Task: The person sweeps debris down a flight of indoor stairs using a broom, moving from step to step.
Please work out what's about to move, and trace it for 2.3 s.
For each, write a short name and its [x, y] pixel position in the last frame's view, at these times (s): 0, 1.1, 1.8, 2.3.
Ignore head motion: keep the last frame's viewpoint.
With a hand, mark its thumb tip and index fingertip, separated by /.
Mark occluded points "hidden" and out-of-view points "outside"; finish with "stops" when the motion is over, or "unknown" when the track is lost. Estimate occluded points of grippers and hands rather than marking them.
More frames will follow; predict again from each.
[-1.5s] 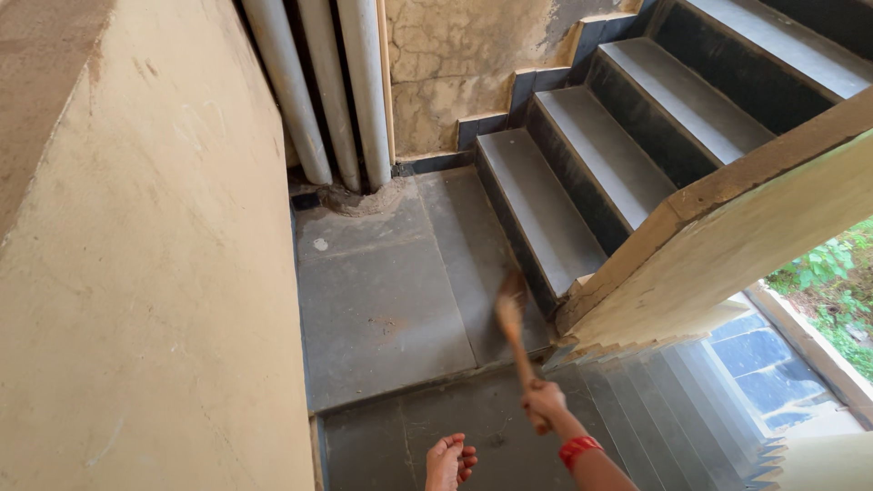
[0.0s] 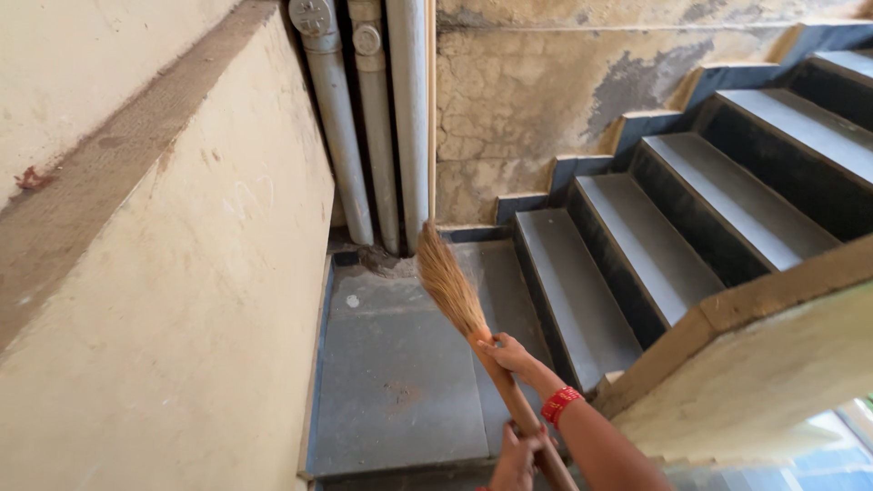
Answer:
brown grass broom: [480, 341] [483, 361] [480, 384] [497, 413]
left hand: [543, 428]/[527, 412] [510, 386]/[500, 373] [448, 317]/[454, 321] [427, 317]/[435, 321]
right hand: [479, 343]/[487, 341] [457, 353]/[479, 290] [487, 406]/[482, 353] [517, 446]/[510, 393]

